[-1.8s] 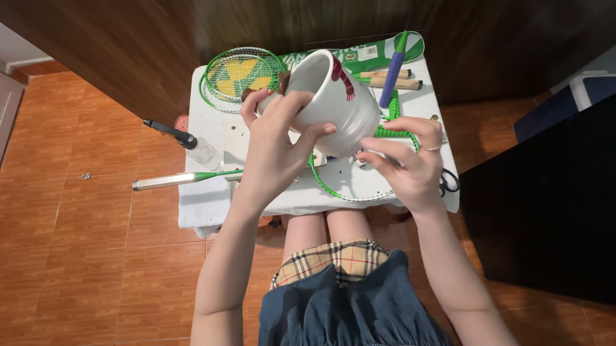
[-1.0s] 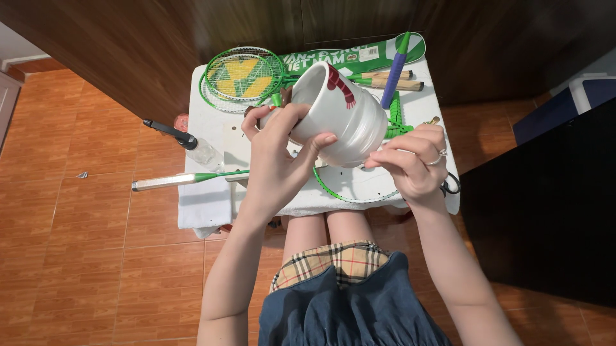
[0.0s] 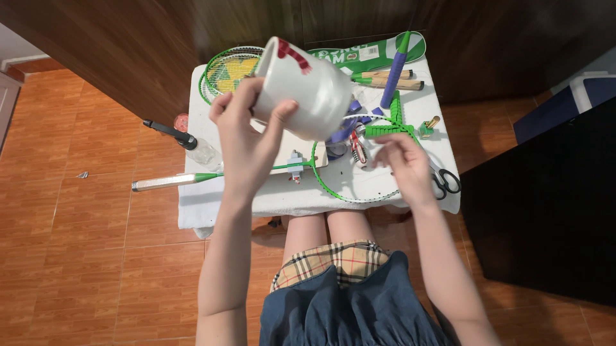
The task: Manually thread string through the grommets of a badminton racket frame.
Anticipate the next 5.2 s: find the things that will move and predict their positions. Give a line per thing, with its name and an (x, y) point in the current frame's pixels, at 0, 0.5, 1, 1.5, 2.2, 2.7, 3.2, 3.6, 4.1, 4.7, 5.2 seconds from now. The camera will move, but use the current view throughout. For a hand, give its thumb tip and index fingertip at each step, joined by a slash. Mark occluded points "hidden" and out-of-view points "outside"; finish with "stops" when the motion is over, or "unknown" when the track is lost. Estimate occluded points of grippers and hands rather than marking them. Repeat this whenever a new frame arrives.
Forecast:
white ceramic mug with red scarf design: (302, 88) (246, 93) (242, 110) (243, 116) (247, 122) stops
thin white racket string: (373, 140) (499, 175) (497, 162) (540, 127) (472, 152) (386, 162) (367, 154) (338, 167) (333, 150) (339, 150) (346, 153)
black-handled scissors: (438, 175) (438, 175) (438, 175) (438, 175) (438, 175) (438, 175) (438, 175) (434, 169) (433, 167) (433, 195) (365, 173)
left hand: (296, 103)/(279, 91) (246, 98)/(229, 92) (249, 119)/(242, 111) (252, 124)/(247, 119) (260, 132)/(252, 127) (379, 152)/(375, 129) (377, 171)/(363, 146) (331, 166)/(336, 165) (326, 160)/(330, 151) (333, 158)/(337, 149) (340, 163)/(345, 155)
right hand: (386, 145)/(377, 141) (538, 162)/(523, 166) (571, 164)/(543, 165) outside/(590, 156) (586, 150)/(526, 159) (419, 146)/(392, 153) (390, 153)/(370, 133) (456, 148)/(432, 135) (431, 175)/(444, 171) (426, 198)/(419, 192) (363, 200)/(362, 203)

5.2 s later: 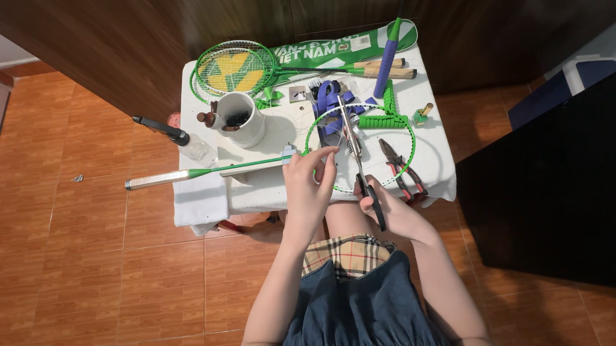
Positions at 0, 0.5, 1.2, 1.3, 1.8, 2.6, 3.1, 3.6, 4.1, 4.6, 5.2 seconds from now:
thin white racket string: (339, 149) (339, 152) hidden hidden hidden (369, 226) (474, 224) (487, 208) (389, 261) (384, 265) (384, 264)
black-handled scissors: (359, 168) (355, 164) (431, 155) (458, 160) (445, 164) (433, 162) stops
left hand: (333, 159)/(338, 151) (335, 160)/(339, 153) (297, 162)/(298, 151) (225, 171)/(226, 160) (180, 227)/(186, 224) (359, 227)/(347, 225) (181, 259)/(175, 262) (163, 265)/(157, 262) (312, 170)/(305, 173) (309, 169)/(295, 160) (306, 162)/(302, 155)
right hand: (359, 196)/(358, 199) (357, 193)/(355, 194) (417, 170)/(419, 171) (454, 176)/(462, 174) (446, 177)/(458, 166) (383, 224)/(376, 221) (612, 210)/(607, 218) (587, 182)/(572, 179) (426, 227)/(414, 242) (445, 230)/(430, 242) (442, 230)/(427, 244)

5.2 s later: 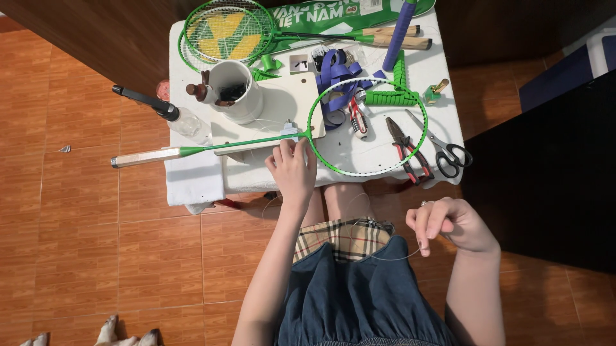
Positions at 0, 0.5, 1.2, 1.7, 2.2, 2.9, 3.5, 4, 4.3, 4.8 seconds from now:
thin white racket string: (390, 259) (398, 284) (358, 234) (354, 147) (326, 147) (298, 140) (298, 141) (305, 150) (384, 184) (390, 185)
left hand: (308, 148)/(303, 140) (315, 154)/(306, 141) (357, 243)/(370, 208) (300, 153)/(293, 154) (296, 144)/(289, 152) (295, 137)/(287, 147) (295, 137)/(287, 147) (305, 146)/(297, 153) (343, 189)/(336, 189) (354, 203)/(348, 203)
right hand: (453, 226)/(435, 239) (505, 241)/(492, 259) (393, 232)/(388, 243) (487, 119)/(475, 121) (458, 115)/(449, 118) (453, 113)/(443, 115) (451, 113)/(443, 116) (472, 108)/(461, 110) (437, 116)/(435, 107) (434, 115)/(434, 113)

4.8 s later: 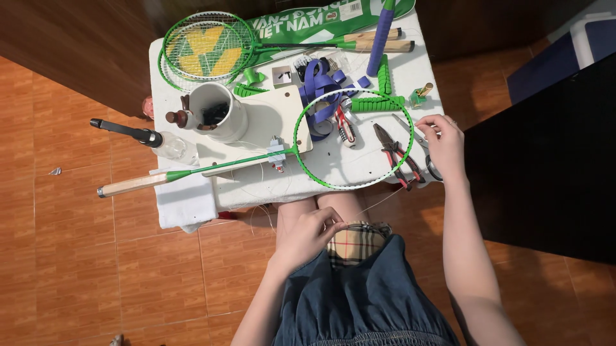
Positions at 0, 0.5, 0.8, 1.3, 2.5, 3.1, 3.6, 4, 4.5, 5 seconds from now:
thin white racket string: (380, 202) (380, 205) (369, 207) (304, 154) (306, 151) (306, 152) (305, 151) (305, 152) (301, 153) (287, 183)
left hand: (344, 225)/(338, 224) (339, 222)/(332, 222) (335, 218)/(329, 217) (311, 184)/(307, 168) (310, 176)/(297, 154) (311, 176)/(297, 154) (311, 176)/(297, 154) (311, 176)/(298, 155) (307, 176)/(299, 158) (295, 163)/(291, 161)
right hand: (421, 126)/(421, 124) (416, 126)/(417, 122) (402, 128)/(404, 126) (309, 152)/(311, 149) (310, 150)/(311, 148) (313, 151)/(314, 149) (313, 152)/(314, 149) (309, 153)/(310, 149) (305, 148)/(305, 140) (303, 149)/(303, 142)

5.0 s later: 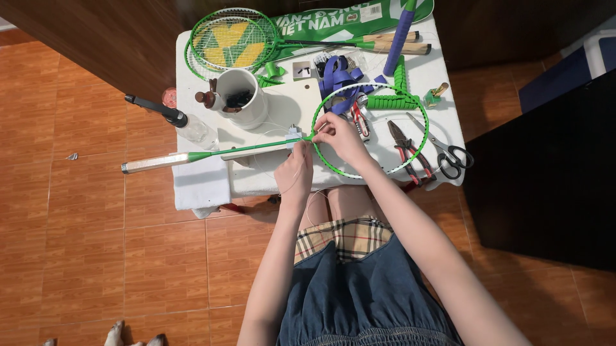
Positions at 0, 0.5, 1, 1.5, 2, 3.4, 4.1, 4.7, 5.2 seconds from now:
thin white racket string: (299, 168) (315, 176) (326, 208) (352, 187) (325, 184) (245, 212) (296, 168) (232, 267) (300, 178)
left hand: (308, 148)/(304, 146) (312, 190)/(311, 187) (320, 232)/(317, 218) (314, 180)/(319, 168) (327, 199)/(332, 189) unknown
right hand: (316, 136)/(318, 129) (332, 159)/(330, 149) (352, 247)/(346, 255) (378, 194)/(368, 184) (333, 195)/(329, 193) (430, 177)/(426, 165) (436, 182)/(429, 174) (426, 177)/(420, 169) (425, 183)/(420, 175)

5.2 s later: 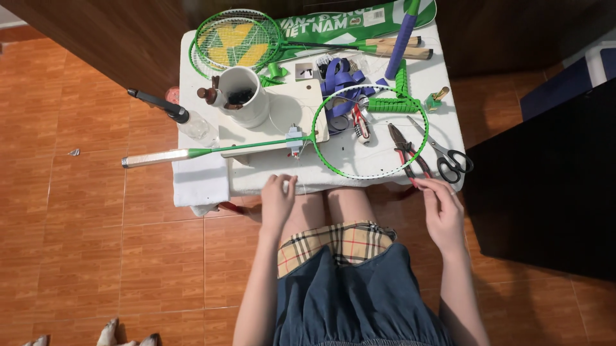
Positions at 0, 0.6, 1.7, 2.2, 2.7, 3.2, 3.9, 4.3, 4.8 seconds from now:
white ceramic mug with red scarf design: (244, 97) (244, 97) (244, 97) (244, 97) (244, 97) (244, 97) (244, 97) (244, 97) (270, 111)
thin white racket string: (300, 180) (219, 231) (345, 149) (303, 161) (297, 167) (326, 181) (277, 124) (281, 109) (272, 104)
left hand: (298, 178)/(293, 177) (184, 244)/(204, 239) (311, 147)/(306, 147) (297, 165)/(296, 162) (289, 184)/(282, 176) (326, 184)/(326, 180) (225, 251)/(235, 225) (255, 139)/(251, 125) (273, 124)/(262, 121)
right hand: (424, 187)/(419, 179) (420, 183)/(414, 175) (408, 169)/(403, 161) (402, 167)/(409, 154) (403, 166)/(406, 157) (405, 164)/(406, 158) (322, 106)/(322, 101) (309, 89)/(307, 95) (344, 35)/(343, 41)

